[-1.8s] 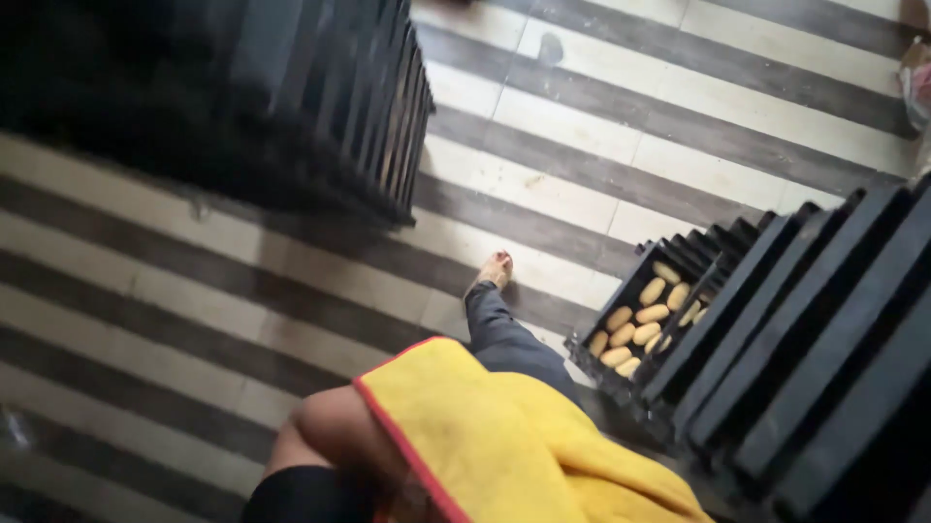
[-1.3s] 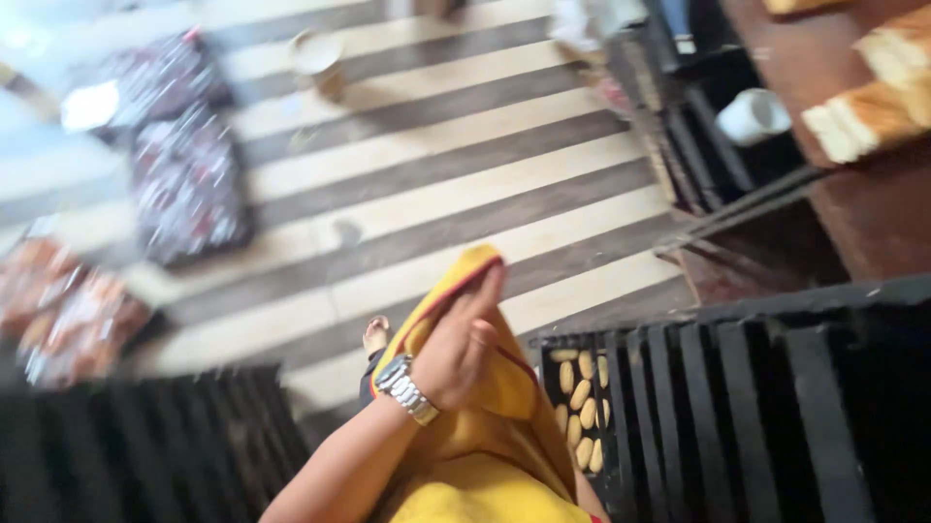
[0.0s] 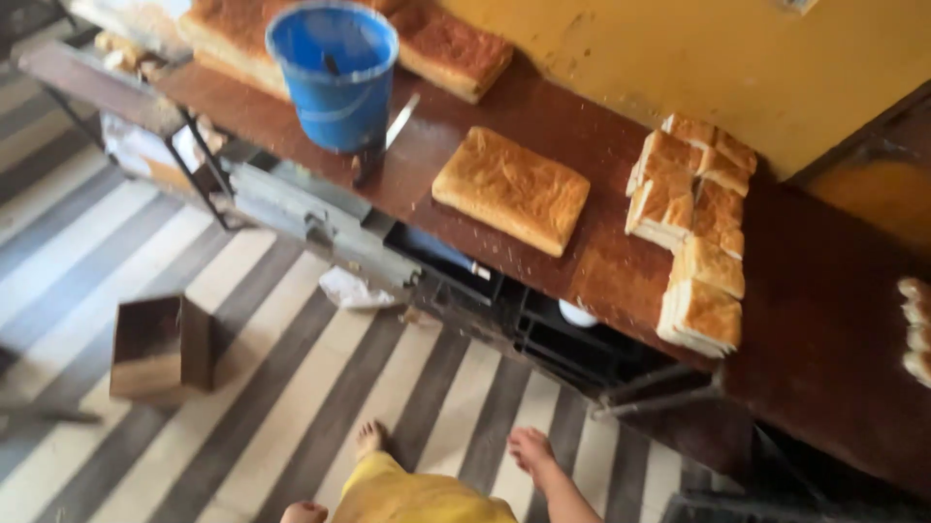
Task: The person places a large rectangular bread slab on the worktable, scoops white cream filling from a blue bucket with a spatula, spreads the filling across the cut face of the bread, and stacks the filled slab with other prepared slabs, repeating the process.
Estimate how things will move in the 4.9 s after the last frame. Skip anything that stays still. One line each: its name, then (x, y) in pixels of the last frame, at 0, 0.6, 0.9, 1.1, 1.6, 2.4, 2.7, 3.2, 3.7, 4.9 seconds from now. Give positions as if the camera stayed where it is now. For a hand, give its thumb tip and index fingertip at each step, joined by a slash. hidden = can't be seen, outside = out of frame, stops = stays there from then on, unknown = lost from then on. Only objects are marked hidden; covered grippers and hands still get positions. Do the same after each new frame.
golden bread slab: (511, 189) (511, 189) (511, 189) (511, 190) (511, 189) (504, 206) (508, 204) (506, 199) (552, 116) (508, 195)
left hand: (333, 489)/(327, 489) (397, 250)/(398, 251) (448, 188)/(456, 166) (444, 179)/(461, 155) (449, 165)/(459, 156) (458, 161)/(446, 151) (473, 141)/(457, 134) (485, 130)/(478, 133) (493, 70)/(499, 54) (444, 171)/(436, 169)
right hand: (512, 432)/(511, 432) (536, 310)/(539, 309) (545, 233)/(552, 217) (541, 233)/(551, 221) (544, 214)/(552, 201) (555, 228)/(568, 232) (564, 207)/(567, 209) (574, 166)/(572, 172) (607, 125)/(614, 115) (554, 244)/(560, 250)

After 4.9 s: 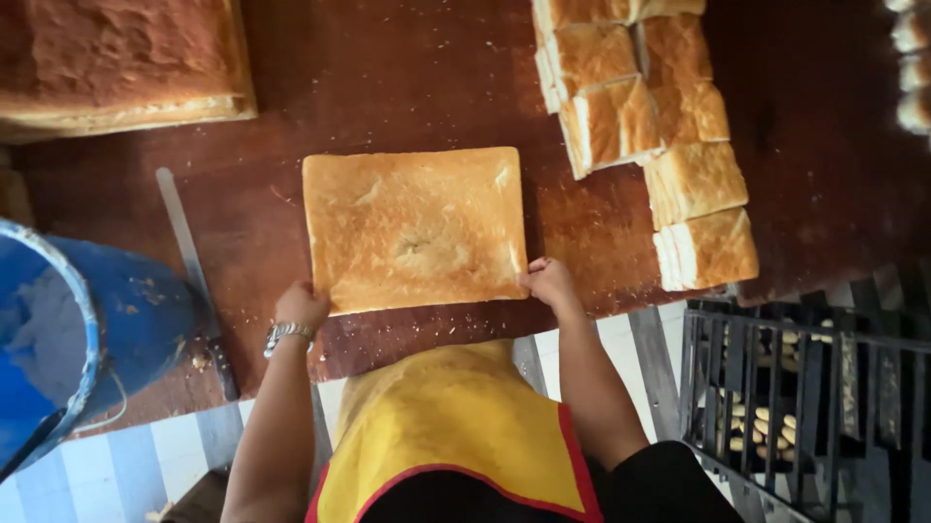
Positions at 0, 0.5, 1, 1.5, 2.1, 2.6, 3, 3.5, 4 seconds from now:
golden bread slab: (416, 228) (417, 222) (414, 219) (409, 161) (383, 11) stops
brown-crusted bread slab, top half: (119, 55) (119, 55) (119, 55) (119, 55) (119, 55) (84, 38) (72, 34) (225, 159) (401, 252)
cut bread slab, bottom half: hidden hidden hidden hidden hidden hidden (132, 113) (284, 241) (425, 326)
left hand: (325, 290)/(311, 287) (319, 223)/(300, 213) (333, 263)/(308, 282) (333, 226)/(338, 235) (284, 145)/(262, 135) (183, 159)/(172, 161) (137, 89)/(144, 125) (235, 227)/(246, 231) (335, 314)/(288, 309)
right hand: (517, 272)/(525, 271) (509, 213)/(512, 190) (513, 259)/(519, 260) (505, 189)/(506, 193) (389, 126)/(387, 122) (198, 60)/(210, 63) (171, 52)/(182, 58) (312, 205)/(313, 184) (499, 287)/(498, 269)

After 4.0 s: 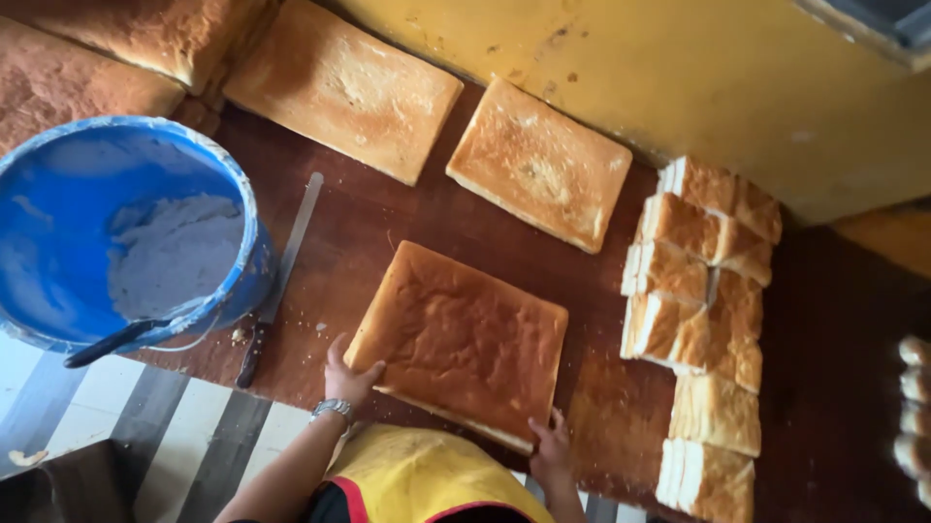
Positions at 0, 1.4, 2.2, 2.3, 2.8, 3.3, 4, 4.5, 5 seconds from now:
brown-crusted bread slab, top half: (461, 341) (518, 204) stops
cut bread slab, bottom half: (448, 417) (458, 347) (452, 361) stops
blue bucket: (131, 235) (131, 235) (131, 235) (131, 235) (131, 235) (123, 248) (23, 338) (38, 387) (21, 397)
black-handled metal spatula: (138, 331) (138, 331) (138, 331) (138, 331) (230, 337) (178, 292) (114, 238) (154, 376) (244, 334)
left hand: (381, 363)/(344, 336) (399, 389)/(392, 343) (362, 377)/(352, 367) (282, 401)/(278, 397) (83, 479)/(57, 423) (65, 328)/(65, 332) outside outside/(18, 465) (117, 440)/(133, 418)
right hand: (528, 417)/(532, 401) (528, 389)/(543, 378) (523, 401)/(535, 390) (530, 401)/(540, 390) (384, 341)/(383, 332) (193, 288)/(192, 261) (104, 363)/(78, 313) (153, 378)/(130, 349) (144, 360)/(132, 334)

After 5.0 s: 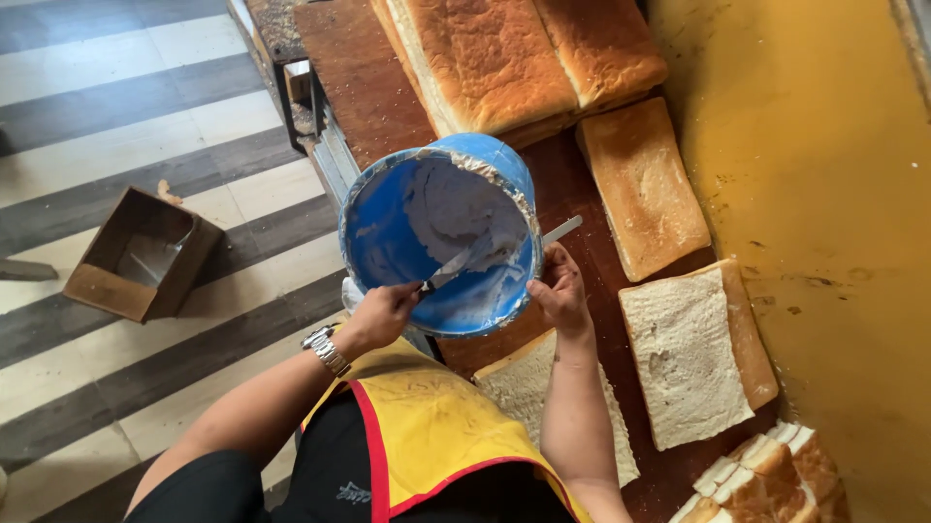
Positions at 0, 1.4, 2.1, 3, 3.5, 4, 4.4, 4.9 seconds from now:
blue bucket: (441, 235) (558, 214) (573, 218) (573, 218) (510, 235) (488, 256) (499, 249) (588, 219)
black-handled metal spatula: (448, 272) (553, 334) (478, 371) (408, 295) (422, 191) (438, 300) (493, 302) (537, 267)
left hand: (414, 295)/(420, 285) (491, 350)/(510, 336) (446, 337)/(467, 346) (364, 276)/(370, 282) (388, 212)/(387, 205) (402, 310)/(399, 314) (453, 323)/(444, 329) (473, 316)/(475, 310)
right hand: (530, 282)/(533, 260) (591, 316)/(589, 303) (496, 435)/(494, 430) (568, 364)/(563, 354) (565, 296)/(576, 277) (562, 306)/(564, 282) (573, 305)/(575, 291) (608, 306)/(616, 282)

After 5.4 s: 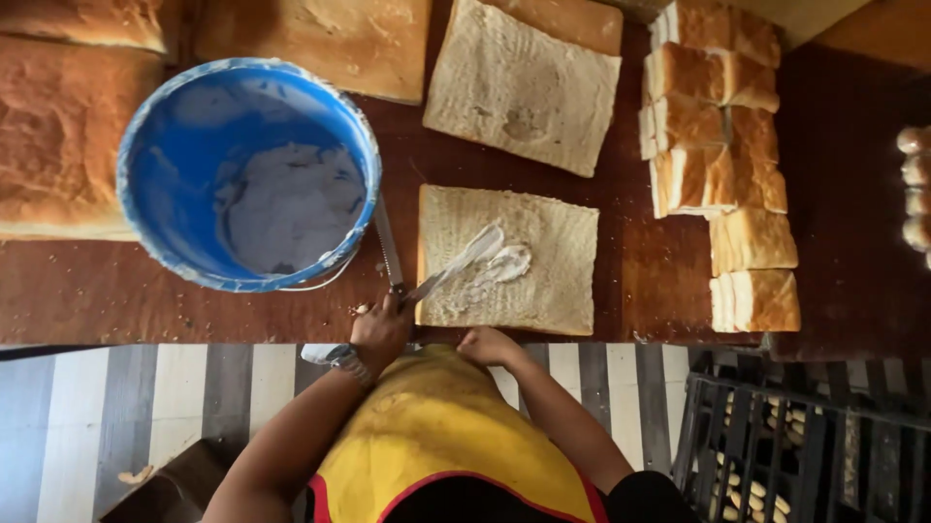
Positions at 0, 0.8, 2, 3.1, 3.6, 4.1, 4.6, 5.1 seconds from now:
blue bucket: (249, 174) (249, 174) (260, 311) (239, 194) stops
black-handled metal spatula: (451, 267) (227, 263) (307, 313) (437, 250) (396, 315) (183, 232) (251, 210) (267, 256)
left hand: (404, 318)/(411, 293) (163, 417)/(169, 374) (302, 363)/(310, 361) (378, 335)/(379, 300) (299, 368)/(324, 351) (124, 364)/(127, 344) (231, 238)/(230, 238) (161, 376)/(190, 345)
right hand: (455, 346)/(463, 349) (436, 260)/(436, 270) (361, 278)/(351, 259) (410, 346)/(412, 341) (483, 351)/(488, 355) (421, 292)/(426, 293) (443, 348)/(447, 347) (502, 397)/(505, 402)

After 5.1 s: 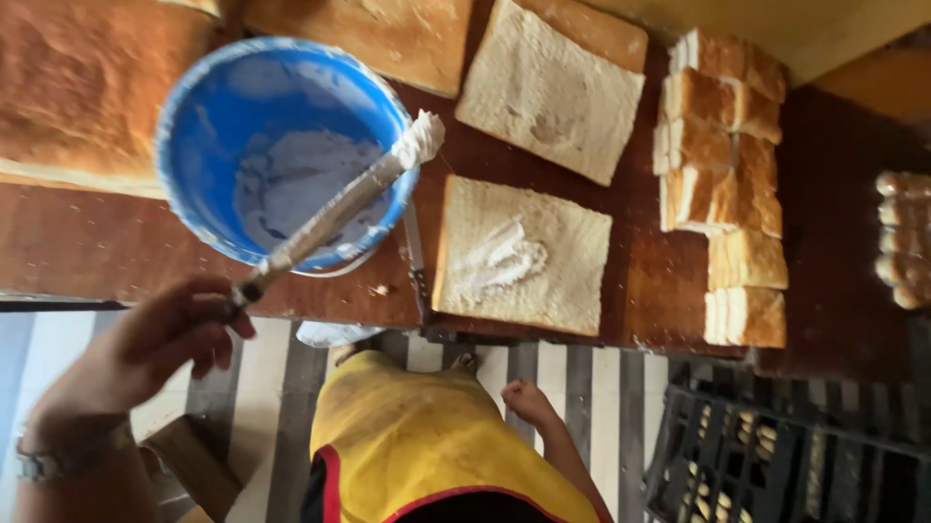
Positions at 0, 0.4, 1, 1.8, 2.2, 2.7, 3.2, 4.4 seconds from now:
black-handled metal spatula: (327, 221) (486, 264) (496, 281) (556, 282) (551, 273) (608, 285) (540, 291) (502, 262)
left hand: (220, 324)/(246, 299) (456, 334)/(456, 309) (478, 359)/(470, 342) (547, 343)/(538, 329) (580, 322)/(565, 312) (593, 336)/(585, 320) (531, 346)/(521, 331) (477, 321)/(479, 297)
right hand: (503, 391)/(505, 396) (539, 380)/(540, 380) (626, 356)/(630, 350) (628, 332)/(658, 310) stops

